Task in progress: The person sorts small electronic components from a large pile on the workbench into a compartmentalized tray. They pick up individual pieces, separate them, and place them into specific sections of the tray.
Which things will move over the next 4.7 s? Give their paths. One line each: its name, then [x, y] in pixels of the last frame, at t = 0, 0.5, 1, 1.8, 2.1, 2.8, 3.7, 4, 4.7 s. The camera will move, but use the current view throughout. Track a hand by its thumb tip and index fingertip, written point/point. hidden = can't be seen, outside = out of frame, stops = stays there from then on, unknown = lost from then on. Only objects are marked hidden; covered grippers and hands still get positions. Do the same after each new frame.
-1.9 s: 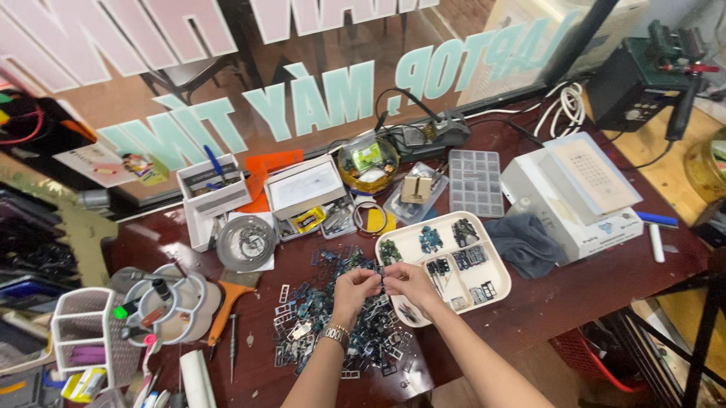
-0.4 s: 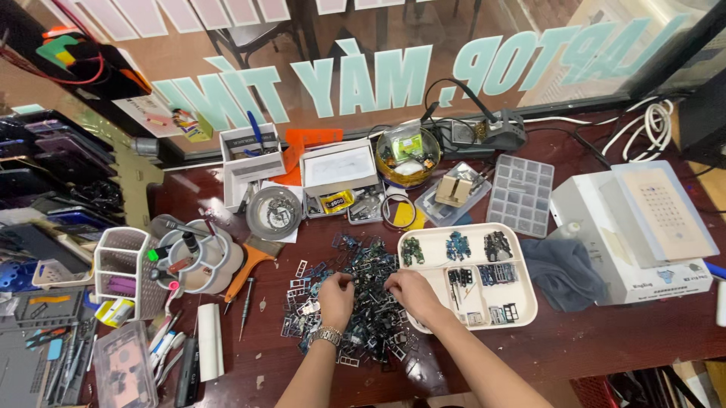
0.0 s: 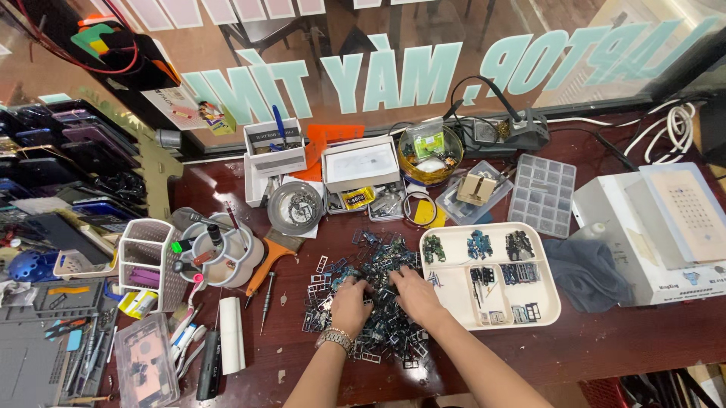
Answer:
small black SIM tray: hidden [395, 278] [401, 267] [507, 275] [510, 283] hidden hidden hidden hidden
left hand: [371, 306]/[368, 291] [372, 302]/[372, 297] [394, 272]/[396, 270] [471, 283]/[479, 274] [488, 306]/[491, 296] [493, 276]/[491, 274] [464, 258]/[461, 258] [405, 267]/[401, 266] [363, 296]/[365, 289]
right hand: [399, 300]/[392, 281] [397, 281]/[396, 283] [411, 271]/[406, 263] [505, 279]/[508, 276] [507, 303]/[507, 296] [521, 287]/[521, 282] [492, 274]/[493, 270] [432, 280]/[431, 276] [394, 296]/[393, 287]

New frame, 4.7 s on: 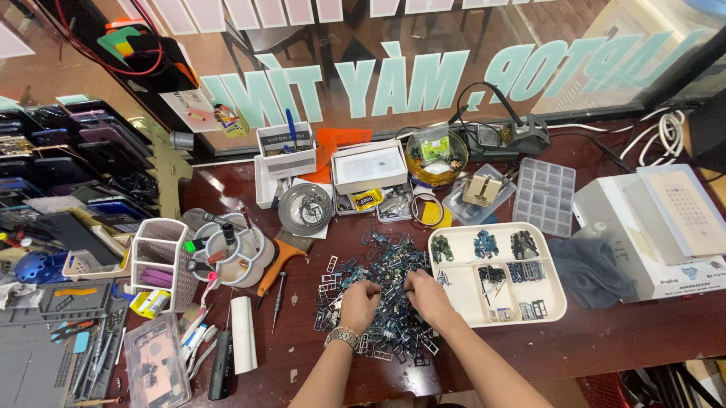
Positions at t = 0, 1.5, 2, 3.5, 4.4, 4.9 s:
small dark SIM tray: hidden [411, 269] [414, 268] [521, 272] hidden hidden
left hand: [378, 295]/[379, 288] [395, 269]/[396, 271] [398, 267]/[398, 268] [510, 284]/[509, 274] [402, 290]/[399, 284] [406, 306]/[392, 308]
right hand: [408, 294]/[407, 286] [415, 272]/[415, 269] [422, 271]/[417, 270] [523, 275]/[525, 274] [428, 298]/[425, 287] [417, 282]/[419, 277]

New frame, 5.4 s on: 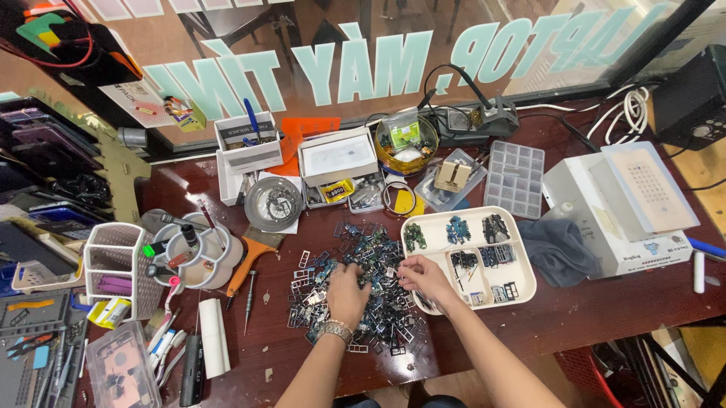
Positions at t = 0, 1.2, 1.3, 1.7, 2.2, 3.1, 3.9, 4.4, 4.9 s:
silver SIM tray: [392, 272] [398, 278] [398, 280] [395, 280] [394, 275] [375, 271] [364, 267] [372, 264] [437, 262]
pink SIM tray: hidden hidden hidden hidden hidden [345, 269] [352, 265] [368, 268] [430, 265]
left hand: [368, 287]/[359, 276] [384, 324]/[381, 309] [393, 345]/[391, 324] [385, 368]/[403, 364] [360, 306]/[358, 281] [346, 277]/[349, 276] [350, 268]/[355, 265] [368, 272]/[372, 266] [432, 259]/[435, 259]
right hand: [402, 269]/[402, 265] [397, 274]/[399, 273] [397, 275]/[399, 273] [395, 277]/[397, 275] [395, 273]/[397, 272] [377, 271]/[374, 271] [368, 266]/[367, 263] [378, 264]/[374, 261] [441, 260]/[439, 255]

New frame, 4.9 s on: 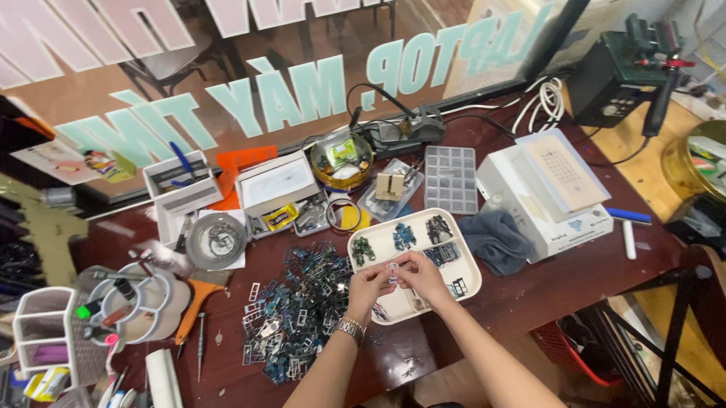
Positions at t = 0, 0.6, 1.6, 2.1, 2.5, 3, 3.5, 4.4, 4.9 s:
silver SIM tray: [392, 273] [469, 281] hidden hidden hidden hidden hidden hidden hidden
pink SIM tray: [388, 277] [441, 262] stops
left hand: [388, 271]/[392, 270] [443, 261]/[445, 261] [430, 254]/[431, 257] [419, 257]/[422, 257] [357, 272]/[361, 270] [294, 301]/[295, 299] [298, 302]/[299, 300] [323, 290]/[323, 276] [324, 287]/[322, 274]
right hand: [395, 271]/[394, 266] [473, 277]/[472, 272] [448, 255]/[449, 252] [431, 246]/[435, 246] [367, 270]/[366, 267] [324, 305]/[320, 286] [324, 299]/[325, 292] [338, 274]/[331, 275] [336, 273]/[331, 275]

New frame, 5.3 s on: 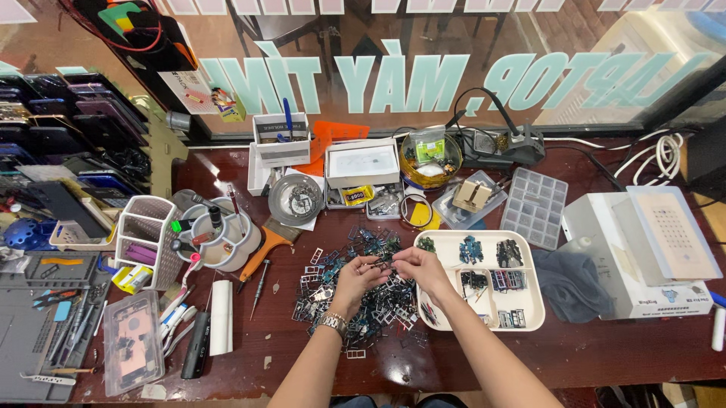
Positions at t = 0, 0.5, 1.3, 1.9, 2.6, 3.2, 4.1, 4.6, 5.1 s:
black SIM tray frame: [388, 262] [385, 267] [390, 264] [413, 271] [506, 283] hidden hidden hidden hidden
thin metal phone part: [372, 265] [377, 271] [376, 272] [406, 274] [480, 278] [488, 274] [469, 292] [476, 305] [476, 312]
left hand: [378, 269]/[378, 259] [381, 271]/[382, 267] [378, 270]/[378, 265] [406, 274]/[408, 268] [481, 280]/[482, 278] [489, 274]/[487, 273] [466, 278]/[466, 281] [457, 274]/[458, 277] [456, 274]/[457, 277]
right hand: [397, 264]/[394, 258] [391, 269]/[390, 269] [403, 263]/[397, 256] [419, 275]/[420, 274] [505, 286]/[509, 286] [497, 280]/[489, 273] [480, 310]/[477, 306] [484, 309]/[476, 304] [484, 314]/[481, 309]

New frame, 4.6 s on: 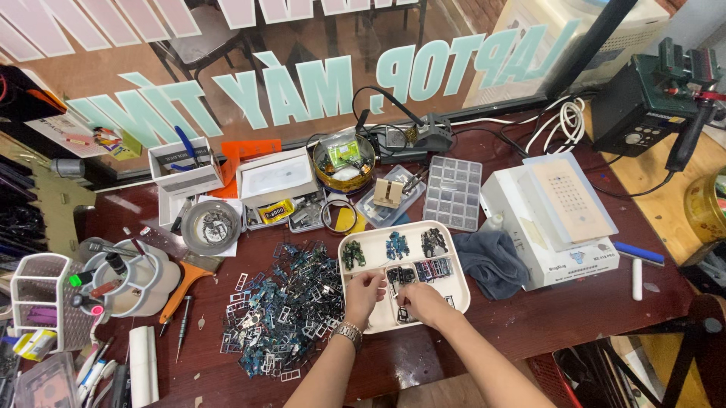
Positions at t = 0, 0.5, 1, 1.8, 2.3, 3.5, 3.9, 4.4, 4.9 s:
white-silver SIM tray: hidden hidden hidden hidden hidden [324, 281] [388, 280] [438, 290] hidden
left hand: [381, 276]/[384, 278] [380, 276]/[383, 279] [374, 277]/[377, 279] [299, 292]/[299, 292] [278, 306]/[275, 304] [313, 272]/[318, 268] [372, 274]/[375, 274] [418, 280]/[421, 278] [425, 277]/[422, 272]
right hand: [408, 307]/[401, 303] [410, 312]/[406, 307] [389, 286]/[387, 282] [322, 293]/[321, 288] [303, 301]/[306, 287] [332, 281]/[332, 275] [399, 282]/[399, 280] [446, 293]/[445, 295] [436, 284]/[438, 283]

